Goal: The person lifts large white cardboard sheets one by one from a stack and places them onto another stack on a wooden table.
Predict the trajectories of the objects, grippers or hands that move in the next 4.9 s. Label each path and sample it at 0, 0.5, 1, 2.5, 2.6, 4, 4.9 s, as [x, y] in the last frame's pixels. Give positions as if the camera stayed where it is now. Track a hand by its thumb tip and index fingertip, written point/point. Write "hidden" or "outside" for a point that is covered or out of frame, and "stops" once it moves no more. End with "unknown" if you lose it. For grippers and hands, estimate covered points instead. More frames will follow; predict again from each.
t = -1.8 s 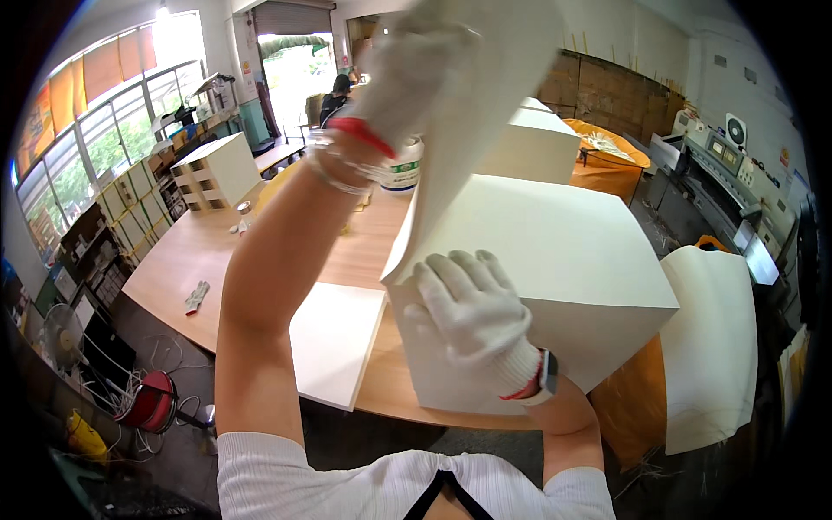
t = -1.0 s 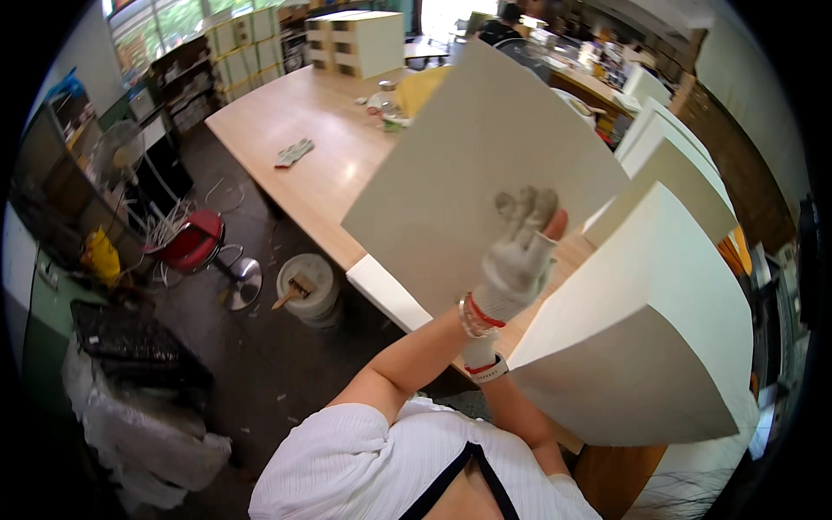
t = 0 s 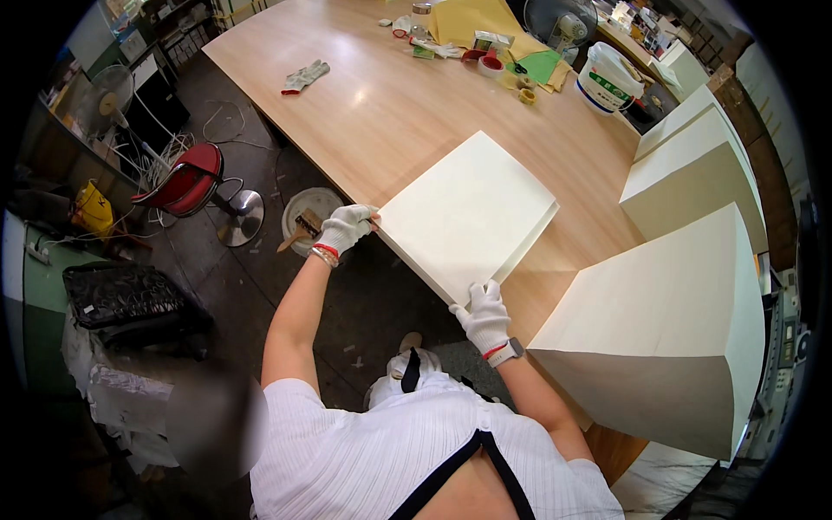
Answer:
bunch of white cardboard sheets: [468, 214] [467, 216] [484, 262] stops
bunch of white cardboard sheets: [676, 299] [676, 299] [676, 299] [701, 244] stops
left hand: [371, 225]/[378, 217] [371, 231]/[372, 221] [607, 236]/[643, 222] [727, 405]/[739, 405] [725, 405]/[737, 405] [721, 412]/[738, 415] [723, 411]/[733, 418]
right hand: [453, 308]/[473, 291] [453, 312]/[472, 292] [723, 474]/[734, 457] [756, 429]/[751, 429] stops

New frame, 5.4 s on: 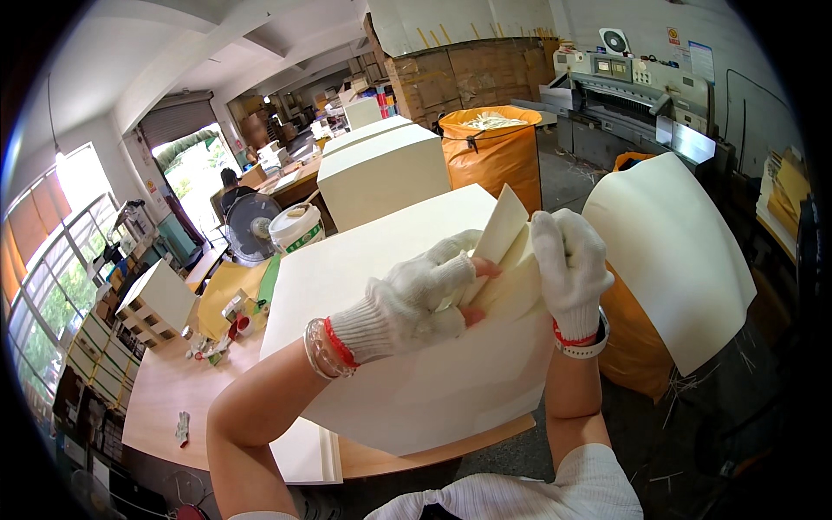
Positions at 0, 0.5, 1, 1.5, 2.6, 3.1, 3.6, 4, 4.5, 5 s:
bunch of white cardboard sheets: [393, 250] [395, 250] [396, 249] [395, 250] [382, 268] [174, 269] [145, 372] [284, 411] [300, 424] [300, 425]
left hand: [470, 314]/[490, 283] [468, 312]/[488, 279] [468, 312]/[488, 282] [470, 322]/[484, 289] [489, 296]/[498, 254] [139, 207]/[135, 183] [194, 375]/[160, 361] [296, 418]/[281, 401] [280, 483]/[277, 473] [276, 477]/[275, 471]
right hand: [540, 226]/[542, 226] [542, 225]/[543, 224] [543, 225]/[544, 229] [543, 222]/[545, 234] [522, 292]/[514, 261] [284, 399]/[280, 378] [278, 449]/[267, 407] [343, 443]/[342, 435] [350, 480]/[345, 454] [350, 479]/[345, 456]

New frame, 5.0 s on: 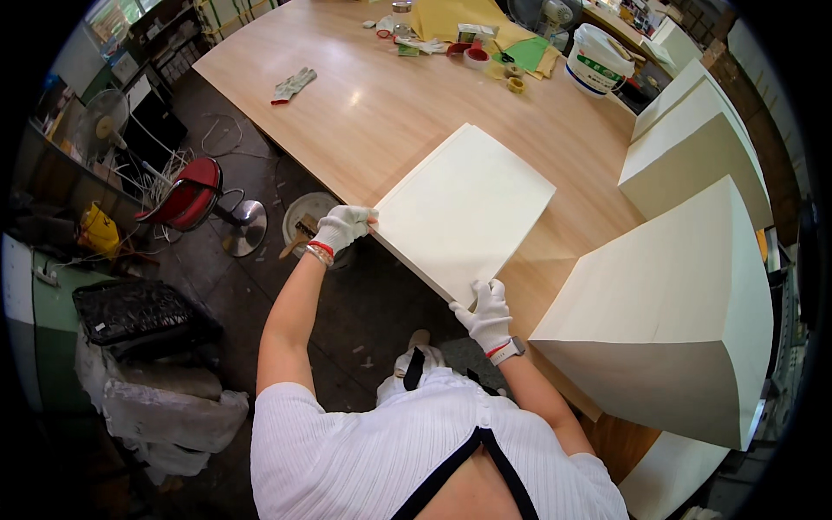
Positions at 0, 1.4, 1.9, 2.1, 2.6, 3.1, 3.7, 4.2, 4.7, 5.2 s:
bunch of white cardboard sheets: [464, 208] [549, 314] stops
bunch of white cardboard sheets: [676, 279] [725, 264] [722, 265] [722, 266] [721, 254] stops
left hand: [369, 224]/[375, 216] [735, 390]/[738, 374] [734, 393]/[739, 396] [737, 394]/[740, 397] [725, 407]/[745, 390] [726, 403]/[743, 402] [735, 405]/[742, 406] [733, 402]/[744, 406] [735, 402]/[744, 409] [729, 406]/[743, 407]
right hand: [453, 306]/[476, 283] [743, 429]/[738, 428] [768, 409]/[755, 422] [767, 411]/[759, 418] [765, 416]/[762, 412] [764, 418]/[764, 414] [763, 418]/[768, 413] [761, 412]/[766, 408] stops

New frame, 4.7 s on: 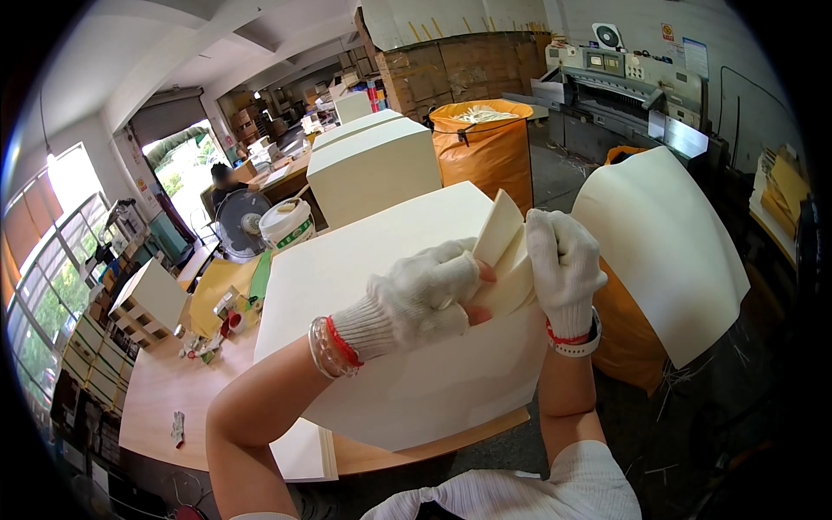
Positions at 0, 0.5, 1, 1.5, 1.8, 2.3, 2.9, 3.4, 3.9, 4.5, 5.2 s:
bunch of white cardboard sheets: [386, 247] [386, 247] [386, 247] [385, 247] [386, 247] [387, 245] [386, 246] [366, 266] [188, 250] [223, 347] [290, 417]
left hand: [465, 305]/[483, 286] [468, 316]/[485, 285] [462, 312]/[490, 282] [461, 312]/[489, 285] [467, 312]/[483, 278] [456, 299]/[485, 276] [465, 309]/[487, 273] [453, 292]/[463, 253] [117, 234]/[116, 222] [252, 376]/[228, 365] [271, 475]/[266, 464]
right hand: [534, 226]/[530, 212] [533, 221]/[532, 225] [533, 222]/[533, 225] [534, 218]/[541, 241] [535, 218]/[542, 242] [535, 219]/[541, 244] [543, 223]/[543, 234] [482, 309]/[473, 286] [276, 403]/[267, 378] [314, 413]/[300, 416] [332, 472]/[330, 448]

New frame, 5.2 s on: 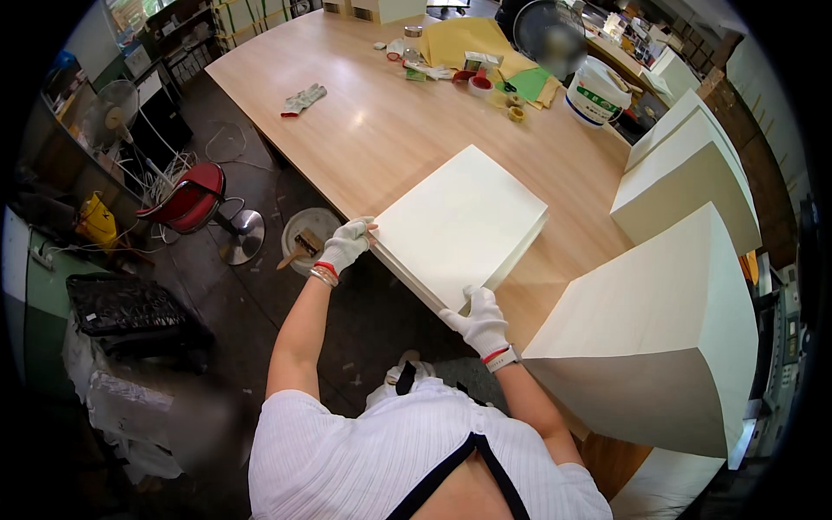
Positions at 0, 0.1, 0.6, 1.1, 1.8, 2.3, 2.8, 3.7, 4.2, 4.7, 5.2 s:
bunch of white cardboard sheets: [462, 221] [463, 223] [458, 226] [462, 227] [492, 291] stops
bunch of white cardboard sheets: [657, 292] [657, 292] [657, 292] [657, 292] [657, 292] [678, 248] [671, 237] stops
left hand: [368, 239]/[375, 225] [369, 243]/[376, 228] [366, 244]/[370, 231] [363, 245]/[363, 230] [704, 363]/[730, 361] [723, 401]/[727, 398] [720, 407]/[731, 402] [717, 411]/[735, 410] [718, 407]/[732, 411] [714, 410]/[732, 413] [717, 402]/[733, 408]
right hand: [446, 312]/[469, 290] [445, 319]/[468, 296] [446, 322]/[467, 300] [446, 327]/[462, 308] [725, 437]/[733, 428] [757, 412]/[744, 427] [757, 420]/[749, 420] [744, 417]/[759, 423] [747, 417]/[757, 419] [752, 421]/[748, 422] [753, 420]/[747, 423]

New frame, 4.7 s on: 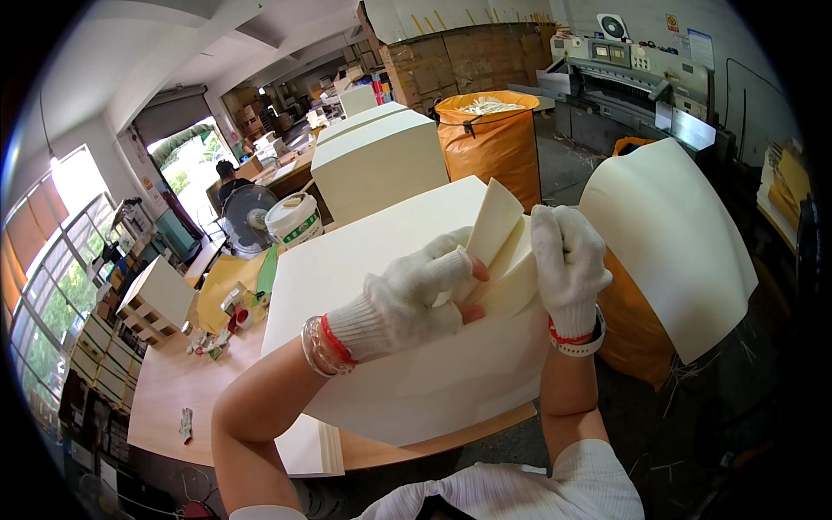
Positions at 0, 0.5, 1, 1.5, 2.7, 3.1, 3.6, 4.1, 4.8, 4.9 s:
bunch of white cardboard sheets: [393, 242] [393, 242] [393, 241] [393, 242] [394, 242] [395, 241] [406, 244] [322, 152] [246, 310] [278, 332]
left hand: [462, 318]/[480, 284] [452, 311]/[483, 275] [464, 316]/[492, 276] [459, 302]/[490, 275] [463, 305]/[489, 277] [466, 313]/[482, 283] [466, 301]/[468, 256] [219, 169]/[221, 145] [237, 373]/[206, 354] [282, 375]/[254, 354]
right hand: [538, 217]/[540, 226] [535, 218]/[539, 229] [535, 225]/[534, 211] [537, 220]/[539, 227] [539, 217]/[543, 237] [540, 214]/[547, 237] [494, 301]/[489, 279] [304, 406]/[288, 377] [287, 424]/[286, 402] [316, 426]/[312, 416]

